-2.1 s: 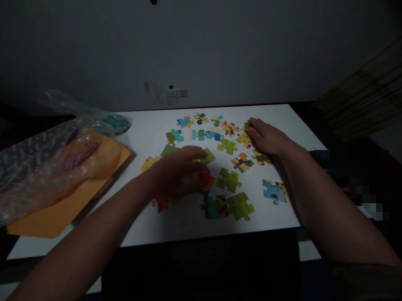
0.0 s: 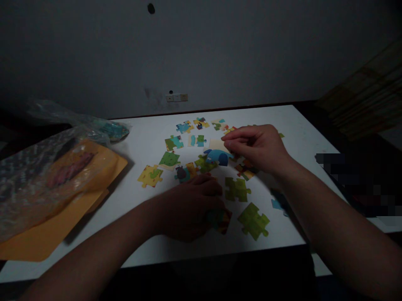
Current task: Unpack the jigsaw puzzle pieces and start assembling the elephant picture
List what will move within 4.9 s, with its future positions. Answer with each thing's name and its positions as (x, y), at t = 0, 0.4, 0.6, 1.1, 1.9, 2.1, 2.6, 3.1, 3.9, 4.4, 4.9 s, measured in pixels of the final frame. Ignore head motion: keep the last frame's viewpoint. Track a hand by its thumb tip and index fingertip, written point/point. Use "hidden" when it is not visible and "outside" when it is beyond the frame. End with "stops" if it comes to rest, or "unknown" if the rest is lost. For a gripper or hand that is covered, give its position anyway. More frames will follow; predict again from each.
cream and blue elephant ear puzzle piece: (217, 152) (221, 155) (223, 140) (221, 141) (224, 136) (223, 137) (229, 125) (217, 136) (218, 137) (220, 139) (222, 147)
blue and yellow elephant face puzzle piece: (184, 127) (184, 127) (184, 127) (184, 127) (184, 127) (185, 125) (197, 130) (212, 155) (213, 156) (214, 156) (219, 165)
left hand: (209, 222)/(225, 216) (212, 217)/(218, 204) (207, 192)/(214, 175) (215, 206)/(216, 173) (183, 136)/(174, 135) (185, 132)/(178, 128) (199, 131)/(194, 123) (219, 157)/(214, 152) (221, 154)/(217, 153) (221, 154)/(218, 152) (208, 135)/(217, 154)
right hand: (223, 144)/(220, 142) (225, 147)/(218, 147) (230, 134)/(224, 131) (228, 140)/(224, 134) (233, 134)/(228, 128) (232, 135)/(227, 129) (235, 123)/(229, 115) (222, 136)/(218, 126) (222, 137)/(222, 130) (218, 146)/(218, 136) (226, 129)/(220, 135)

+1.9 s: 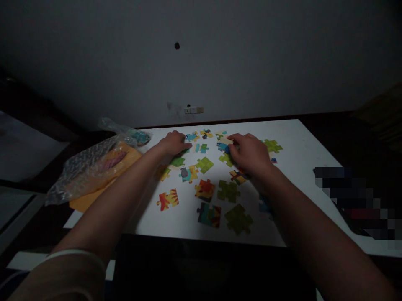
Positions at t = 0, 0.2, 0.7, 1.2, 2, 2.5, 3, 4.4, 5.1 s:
cream and blue elephant ear puzzle piece: (224, 145) (223, 146) (224, 137) (212, 145) (213, 146) (214, 147) (215, 153) (216, 164) (216, 168)
blue and yellow elephant face puzzle piece: (192, 137) (194, 135) (199, 139) (205, 159) (207, 160) (208, 160) (211, 167) (213, 177) (214, 182)
left hand: (191, 144)/(184, 143) (194, 140)/(188, 137) (201, 140)/(198, 134) (211, 161)/(211, 157) (214, 159)/(213, 159) (214, 159)/(214, 158) (204, 144)/(212, 159) (212, 158)/(216, 155) (217, 179)/(219, 160)
right hand: (231, 144)/(229, 139) (230, 145)/(228, 139) (228, 135)/(226, 128) (215, 145)/(215, 138) (216, 146)/(218, 140) (211, 153)/(214, 145) (218, 139)/(216, 144) (225, 139)/(224, 133) (241, 141)/(234, 135)

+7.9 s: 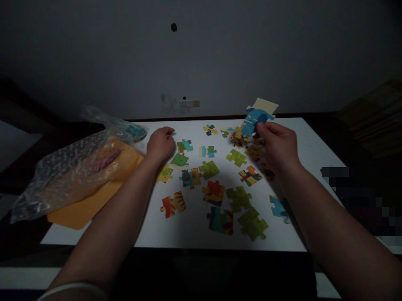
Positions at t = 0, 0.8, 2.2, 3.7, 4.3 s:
cream and blue elephant ear puzzle piece: (263, 111) (221, 145) (233, 135) (242, 128) (238, 131)
blue and yellow elephant face puzzle piece: (249, 129) (221, 160) (231, 149) (236, 150) (233, 153)
cream and green elephant trunk puzzle piece: (227, 133) (227, 133) (210, 157) (218, 148) (213, 142)
left hand: (170, 139)/(174, 131) (222, 159)/(216, 160) (220, 163)/(218, 155) (220, 148)/(221, 143) (215, 142)/(212, 139)
right hand: (254, 122)/(255, 131) (221, 156)/(228, 163) (235, 145)/(239, 151) (240, 141)/(244, 147) (235, 146)/(242, 151)

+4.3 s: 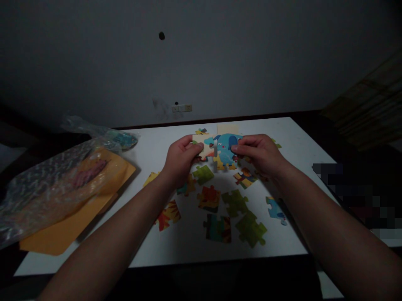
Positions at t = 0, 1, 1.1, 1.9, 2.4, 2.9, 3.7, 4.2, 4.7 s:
cream and blue elephant ear puzzle piece: (229, 135) (299, 93) (303, 92) (298, 90) (292, 93) (282, 98) (247, 116) (229, 134) (221, 146)
blue and yellow elephant face puzzle piece: (226, 157) (272, 112) (275, 111) (271, 110) (266, 113) (261, 119) (240, 140) (229, 155) (224, 162)
cream and green elephant trunk puzzle piece: (203, 147) (190, 181) stops
light blue elephant body puzzle piece: (276, 210) (276, 210) (276, 210) (276, 210) (276, 210) (288, 220) (201, 158) stops
left hand: (207, 146)/(204, 143) (208, 151)/(201, 136) (206, 152)/(200, 138) (205, 149)/(199, 136) (285, 224)/(277, 201) (281, 226)/(297, 222) (208, 164)/(199, 152) (204, 158)/(203, 147) (197, 152)/(202, 146)
right hand: (227, 150)/(235, 154) (287, 106)/(283, 118) (290, 105)/(287, 117) (287, 103)/(281, 114) (283, 102)/(277, 117) (275, 108)/(271, 121) (246, 132)/(249, 137) (230, 146)/(237, 150) (220, 154)/(232, 155)

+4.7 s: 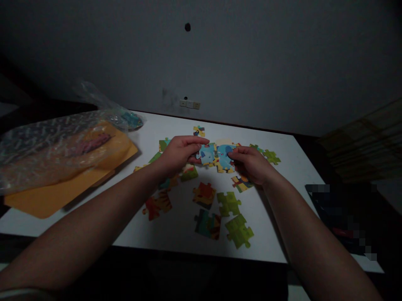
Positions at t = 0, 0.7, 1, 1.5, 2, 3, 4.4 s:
cream and blue elephant ear puzzle piece: (226, 147) (238, 134) (236, 135) (227, 138) (219, 143) (205, 138) (207, 140)
blue and yellow elephant face puzzle piece: (225, 163) (232, 153) (231, 154) (221, 159) (214, 162) (204, 158) (204, 160)
light blue elephant body puzzle piece: (207, 155) (207, 156) (207, 157) (208, 161) (211, 160) (218, 158) (222, 161)
left hand: (203, 147)/(208, 143) (203, 148)/(209, 145) (204, 148)/(209, 145) (212, 154)/(215, 150) (215, 151)/(209, 155) (211, 145)/(208, 150) (213, 150)/(208, 152)
right hand: (224, 154)/(235, 158) (237, 146)/(243, 151) (235, 146)/(241, 152) (226, 151)/(229, 154) (217, 154)/(220, 159) (223, 155)/(231, 153) (225, 159)/(234, 154)

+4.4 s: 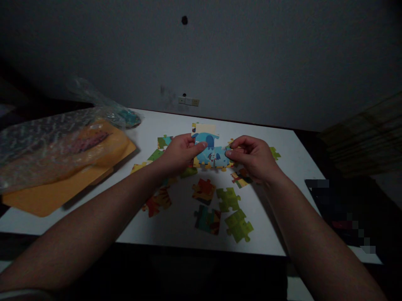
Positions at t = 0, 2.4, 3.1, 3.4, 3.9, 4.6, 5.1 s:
cream and blue elephant ear puzzle piece: (205, 135) (213, 148) (216, 150) (212, 152) stops
blue and yellow elephant face puzzle piece: (203, 156) (210, 166) (212, 167) (210, 166) (210, 166) (207, 163) hidden
light blue elephant body puzzle piece: (221, 157) (224, 166) stops
left hand: (211, 145)/(206, 148) (216, 161)/(205, 163) (221, 160)/(214, 161) (212, 148)/(203, 158) (190, 152)/(193, 145) (207, 180)/(213, 177) (205, 178)/(210, 179)
right hand: (223, 154)/(233, 149) (214, 169)/(216, 163) (219, 168)/(217, 153) (217, 167)/(214, 147) (217, 164)/(215, 151) (241, 183)/(232, 168) (223, 176)/(218, 163)

